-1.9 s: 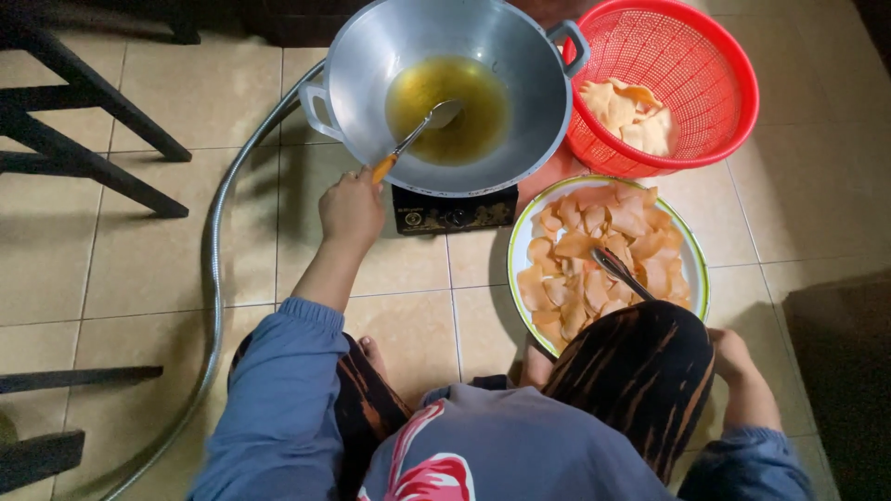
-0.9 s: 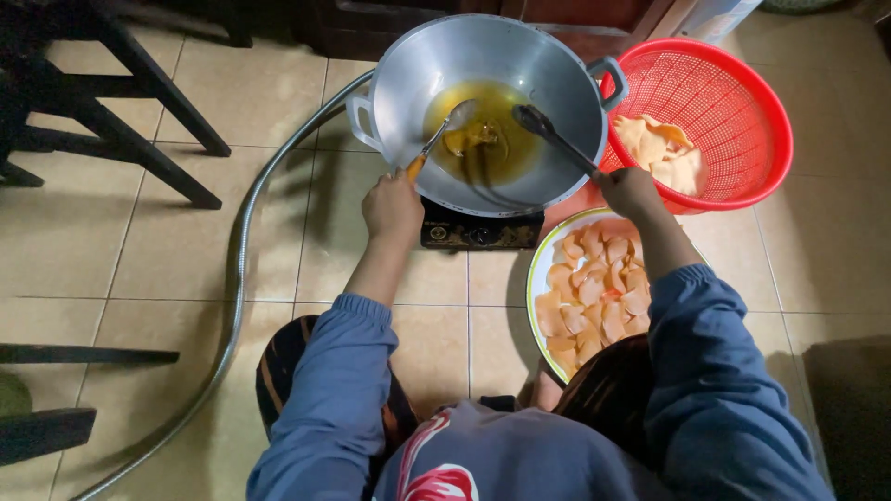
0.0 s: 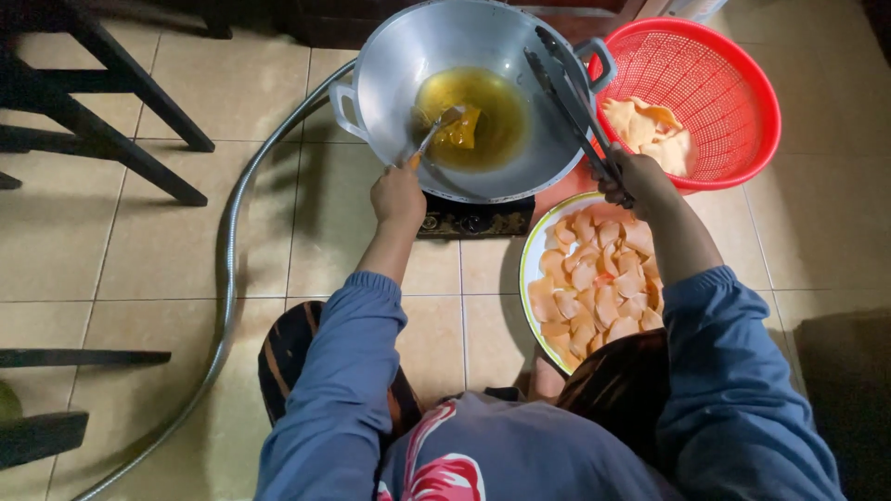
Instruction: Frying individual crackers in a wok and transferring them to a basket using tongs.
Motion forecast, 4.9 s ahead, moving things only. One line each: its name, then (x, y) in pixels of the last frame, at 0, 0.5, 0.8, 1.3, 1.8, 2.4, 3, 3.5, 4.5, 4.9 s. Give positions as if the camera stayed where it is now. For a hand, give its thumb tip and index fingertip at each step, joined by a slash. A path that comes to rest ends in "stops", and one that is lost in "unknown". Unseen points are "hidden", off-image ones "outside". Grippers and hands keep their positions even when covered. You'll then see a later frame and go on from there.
metal spatula with orange handle: (429, 139) (430, 125) (423, 125) (420, 103) (432, 137) (441, 135) (425, 125) (429, 132) (440, 137) (428, 132)
black tongs: (576, 107) (566, 124) (555, 117) (533, 139) (530, 149) (537, 157) (537, 156) (514, 160) (546, 146) (551, 138)
cracker: (458, 127) (464, 124) (464, 124) (464, 124) (468, 121) (468, 122) (466, 117) (464, 117) (485, 116) (476, 117)
left hand: (412, 181)/(402, 170) (409, 170)/(396, 160) (399, 174)/(387, 163) (396, 162)/(381, 150) (400, 189)/(393, 168) (407, 188)/(397, 171) (399, 179)/(383, 168) (403, 181)/(389, 171) (424, 182)/(411, 170) (410, 178)/(399, 165)
right hand: (615, 137)/(600, 173) (598, 151)/(594, 184) (583, 167)/(584, 179) (563, 178)/(567, 186) (566, 184)/(568, 187) (569, 188)/(576, 196) (566, 187)/(573, 194) (542, 187)/(551, 182) (571, 173)/(574, 179) (572, 173)/(580, 180)

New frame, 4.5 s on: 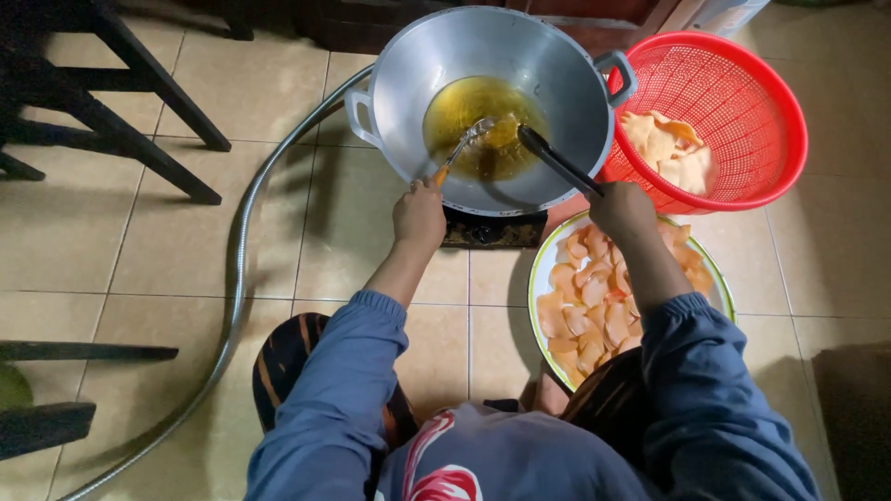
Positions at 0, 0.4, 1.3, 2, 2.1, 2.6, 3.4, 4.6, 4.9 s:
metal spatula with orange handle: (455, 152) (443, 147) (439, 135) (445, 129) (454, 147) (465, 157) (462, 153) (459, 143) (466, 146)
black tongs: (564, 166) (569, 158) (542, 166) (516, 186) (517, 189) (558, 173) (553, 168) (551, 169) (541, 178)
cracker: (503, 132) (493, 132) (482, 140) (481, 143) (484, 147) (493, 147) (494, 149) (488, 141) (488, 144)
left hand: (437, 197)/(424, 184) (423, 193)/(413, 179) (419, 183)/(405, 170) (423, 179)/(408, 167) (428, 186)/(416, 176) (443, 201)/(434, 191) (442, 195)/(431, 190) stops
right hand: (588, 195)/(591, 200) (589, 195)/(597, 202) (570, 185)/(577, 193) (554, 232)/(557, 217) (559, 236)/(562, 231) (580, 210)/(599, 219) (572, 207)/(585, 212) (570, 196)/(577, 204) (565, 200)/(570, 202)

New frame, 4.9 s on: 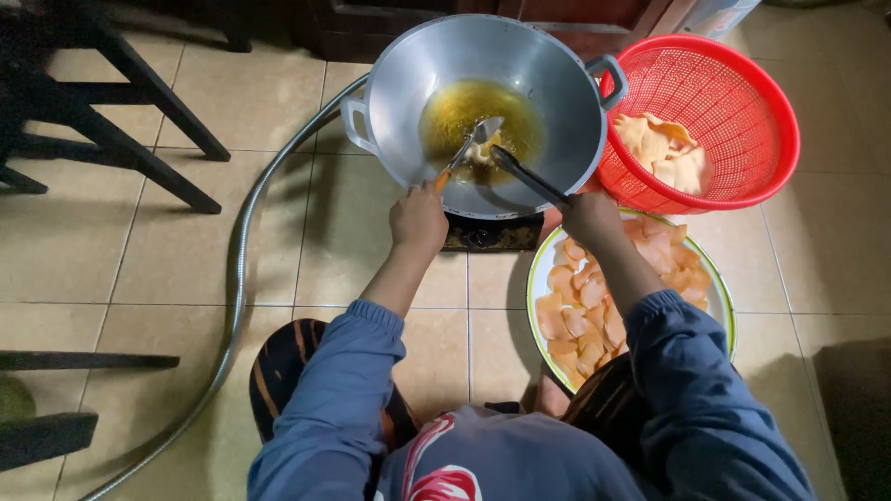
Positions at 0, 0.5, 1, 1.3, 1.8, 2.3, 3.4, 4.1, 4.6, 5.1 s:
metal spatula with orange handle: (461, 153) (472, 141) (467, 143) (474, 161) (475, 166) (464, 168) (437, 153) (473, 176) (471, 184) (437, 131)
black tongs: (536, 182) (530, 169) (556, 164) (555, 172) (567, 159) (565, 168) (564, 165) (563, 165) (563, 164) (575, 137)
cracker: (483, 150) (489, 150) (498, 147) (506, 143) (514, 145) (507, 146) (499, 145) (503, 144) (506, 146) (512, 125)
left hand: (438, 197)/(426, 191) (448, 192)/(434, 181) (445, 199)/(434, 185) (455, 204)/(445, 199) (454, 211)/(443, 204) (442, 208)/(437, 206) (415, 205)/(405, 191) (440, 219)/(435, 203) (439, 225)/(434, 207) (413, 184)/(401, 176)
right hand: (560, 204)/(565, 206) (555, 197)/(563, 204) (578, 198)/(591, 206) (581, 206)/(590, 212) (585, 195)/(603, 201) (587, 204)/(600, 207) (575, 189)/(588, 196) (574, 186)/(588, 195) (573, 186)/(587, 197) (591, 178)/(599, 179)

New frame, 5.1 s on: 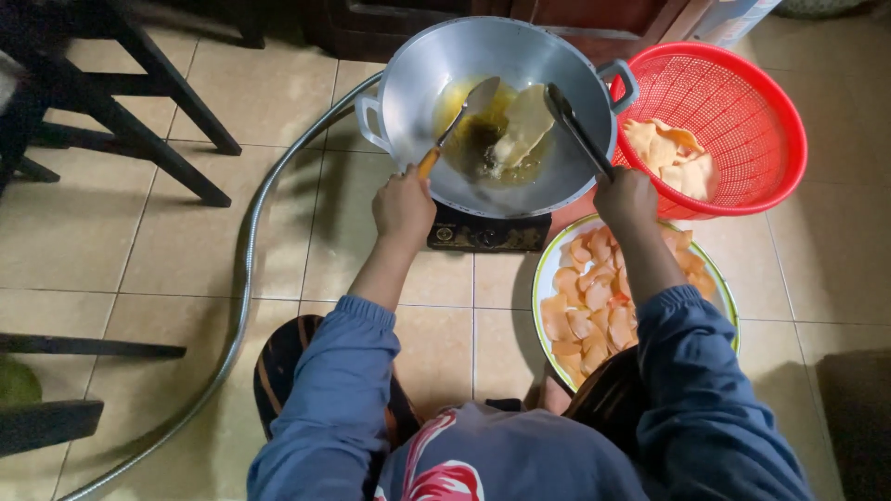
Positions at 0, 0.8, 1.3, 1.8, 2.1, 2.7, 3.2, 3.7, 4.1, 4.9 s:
metal spatula with orange handle: (450, 129) (452, 146) (454, 160) (454, 162) (451, 165) (457, 166) (454, 166) (454, 166) (451, 167) (434, 157)
black tongs: (583, 139) (521, 191) (545, 171) (536, 173) (535, 169) (529, 158) (522, 152) (550, 152) (554, 158) (558, 181)
cracker: (522, 127) (496, 142) (494, 149) (493, 149) (492, 147) (495, 143) (495, 140) (491, 144) (493, 144) (504, 145)
left hand: (424, 181)/(413, 173) (427, 191)/(416, 183) (435, 207)/(424, 201) (434, 208)/(427, 207) (438, 203)/(437, 204) (445, 205)/(447, 195) (442, 202)/(447, 196) (443, 200)/(444, 209) (437, 202)/(441, 210) (420, 191)/(428, 186)
right hand: (598, 180)/(607, 181) (549, 229)/(567, 226) (566, 198)/(571, 199) (558, 212)/(562, 209) (553, 204)/(561, 205) (552, 183)/(556, 197) (556, 184)/(560, 187) (575, 179)/(584, 193) (584, 188)/(587, 196) (584, 193)/(591, 211)

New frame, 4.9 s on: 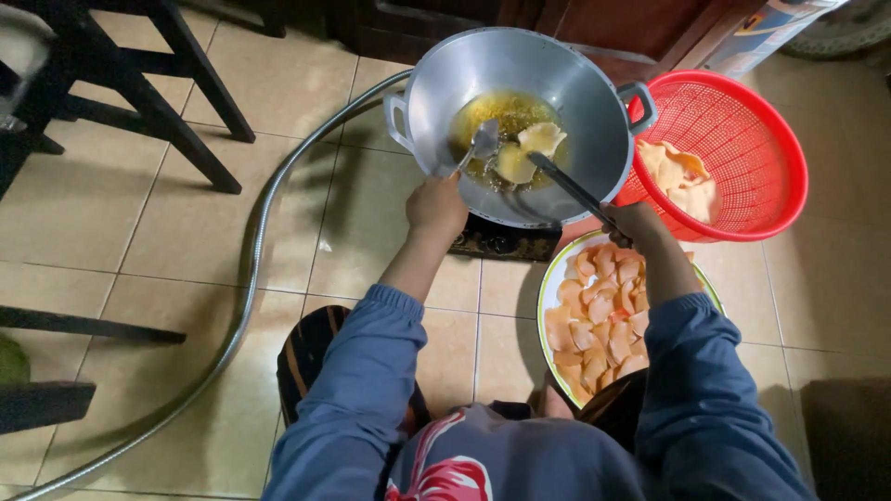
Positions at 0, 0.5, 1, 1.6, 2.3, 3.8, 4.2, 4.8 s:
metal spatula with orange handle: (466, 157) (451, 152) (477, 162) (484, 162) (474, 141) (472, 157) (470, 157) (473, 131)
black tongs: (578, 192) (574, 168) (557, 192) (573, 197) (553, 177) (581, 182) (579, 188) (573, 190)
cracker: (528, 152) (506, 118) (525, 158) (535, 158) (532, 154) (529, 150) (526, 151) (533, 145)
left hand: (450, 190)/(456, 186) (440, 182)/(433, 197) (466, 195)/(455, 202) (471, 184)/(471, 189) (459, 168)/(456, 179) (455, 193)/(458, 200) (452, 195)/(456, 201) (459, 173)/(453, 177)
right hand: (603, 206)/(608, 223) (595, 216)/(609, 192) (594, 232)/(591, 214) (610, 229)/(606, 217) (579, 206)/(582, 201) (605, 209)/(600, 206) (597, 215)/(599, 220) (598, 221)/(612, 215)

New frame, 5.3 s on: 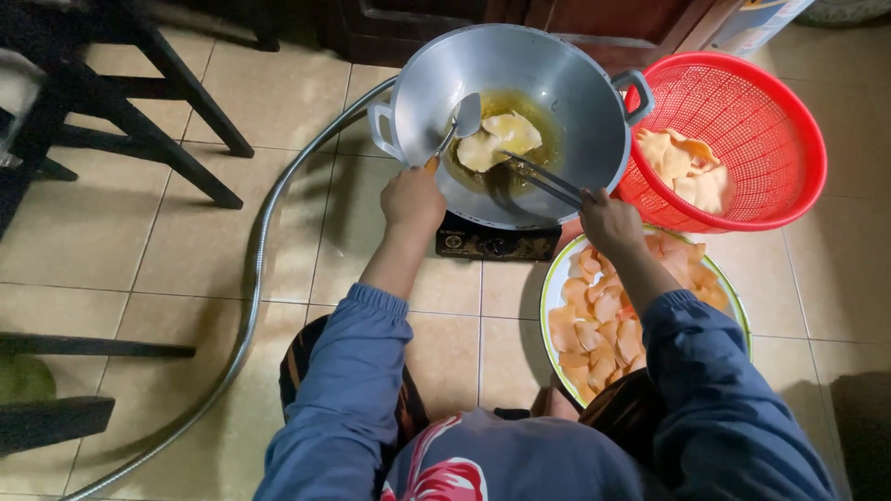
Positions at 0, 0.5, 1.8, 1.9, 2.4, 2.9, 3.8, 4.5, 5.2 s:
metal spatula with orange handle: (445, 141) (441, 106) (483, 167) (480, 168) (462, 148) (442, 131) (463, 161) (454, 154) (449, 139)
black tongs: (548, 180) (560, 163) (595, 163) (590, 162) (567, 189) (577, 168) (561, 189) (562, 186) (548, 180)
cracker: (498, 142) (497, 120) (516, 142) (517, 143) (513, 139) (520, 112) (509, 145) (509, 141) (512, 128)
left hand: (429, 179)/(422, 191) (422, 165)/(412, 169) (466, 201)/(463, 215) (465, 198)/(459, 211) (445, 184)/(434, 196) (425, 174)/(418, 187) (455, 196)/(443, 202) (438, 195)/(438, 199) (436, 172)/(427, 185)
right hand: (583, 217)/(584, 194) (600, 203)/(607, 192) (620, 194)/(622, 222) (619, 198)/(619, 220) (596, 209)/(594, 229) (601, 204)/(607, 204) (587, 219)/(595, 222) (585, 215)/(596, 219) (580, 218)/(587, 195)

